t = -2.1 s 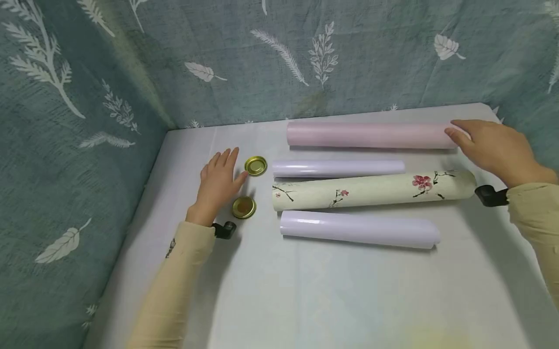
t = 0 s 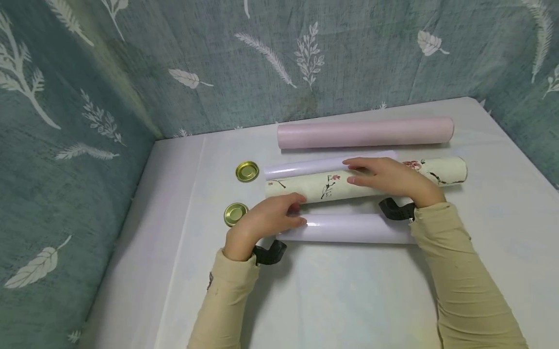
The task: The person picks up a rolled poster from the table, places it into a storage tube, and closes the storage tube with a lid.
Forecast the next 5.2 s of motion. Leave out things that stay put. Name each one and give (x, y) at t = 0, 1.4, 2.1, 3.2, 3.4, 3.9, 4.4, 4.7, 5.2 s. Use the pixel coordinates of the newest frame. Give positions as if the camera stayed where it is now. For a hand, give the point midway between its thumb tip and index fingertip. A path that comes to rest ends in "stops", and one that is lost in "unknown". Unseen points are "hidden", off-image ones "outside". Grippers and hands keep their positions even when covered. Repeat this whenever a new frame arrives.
glossy lavender rolled poster: (349, 229) (348, 227) (346, 227) (328, 218) (318, 214) (289, 207) (265, 209) (264, 213) (256, 208)
left hand: (297, 211) (286, 218) (285, 217) (260, 200) (250, 190) (225, 179) (200, 176) stops
right hand: (338, 171) (336, 178) (336, 177) (332, 178) stops

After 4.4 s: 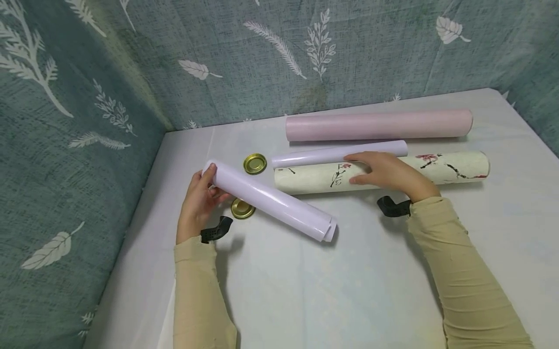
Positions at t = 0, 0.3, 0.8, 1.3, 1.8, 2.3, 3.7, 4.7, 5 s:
glossy lavender rolled poster: (271, 201) (270, 205) (262, 199) (256, 201) (257, 199) (248, 190) (252, 190) (243, 184) (239, 183)
left hand: (208, 167) (211, 171) (208, 171) (205, 169) (214, 171) (212, 170) (226, 169) (220, 175) (218, 176)

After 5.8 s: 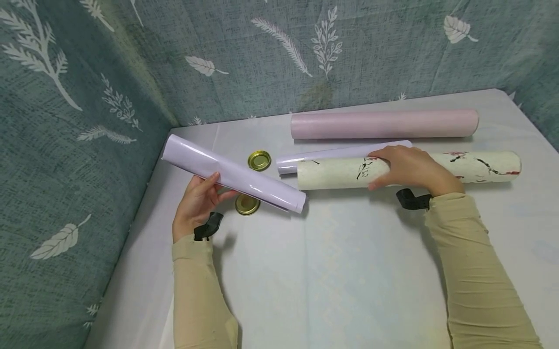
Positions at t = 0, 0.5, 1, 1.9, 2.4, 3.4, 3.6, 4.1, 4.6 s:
cream storage tube with blossom pattern: (409, 171) (416, 172) (412, 175) (398, 175) stops
left hand: (215, 170) (205, 169) (201, 168) (208, 168) (211, 167) (208, 168) (207, 166) stops
right hand: (361, 173) (366, 173) (362, 176) (350, 176) stops

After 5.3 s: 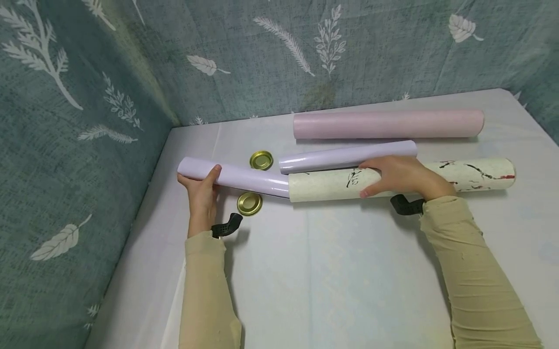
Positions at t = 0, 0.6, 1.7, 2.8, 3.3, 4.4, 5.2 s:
glossy lavender rolled poster: (247, 179) (257, 180) (263, 182) (273, 184) (279, 185) (283, 186) (284, 186)
left hand: (196, 166) (200, 167) (196, 169) (202, 173) (206, 172) (212, 174) (218, 173)

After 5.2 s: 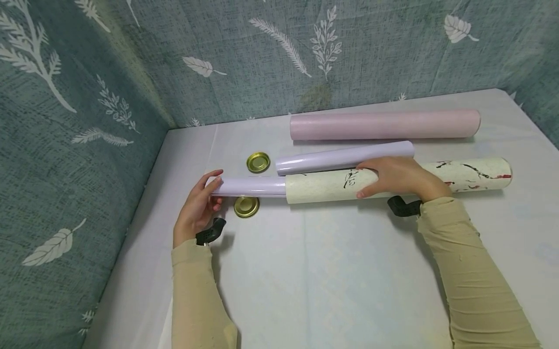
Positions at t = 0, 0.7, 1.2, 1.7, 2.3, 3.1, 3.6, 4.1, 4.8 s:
glossy lavender rolled poster: (281, 187) (280, 187) (281, 187) (285, 187) (291, 187) (294, 187) (297, 187) (299, 188) (303, 186)
left hand: (214, 175) (219, 180) (218, 180) (223, 181) (227, 181) (226, 182) (228, 182) (231, 181) (235, 180)

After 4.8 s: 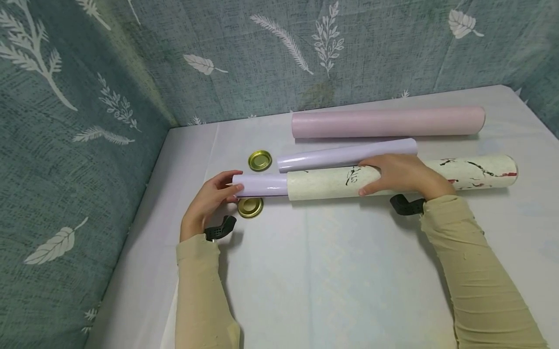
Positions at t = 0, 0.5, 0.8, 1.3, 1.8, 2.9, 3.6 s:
glossy lavender rolled poster: (305, 184) (310, 184) (313, 185) (318, 184) (322, 184) (329, 183) (330, 184)
left hand: (236, 179) (241, 180) (243, 181) (249, 181) (252, 182) (255, 185) (257, 186)

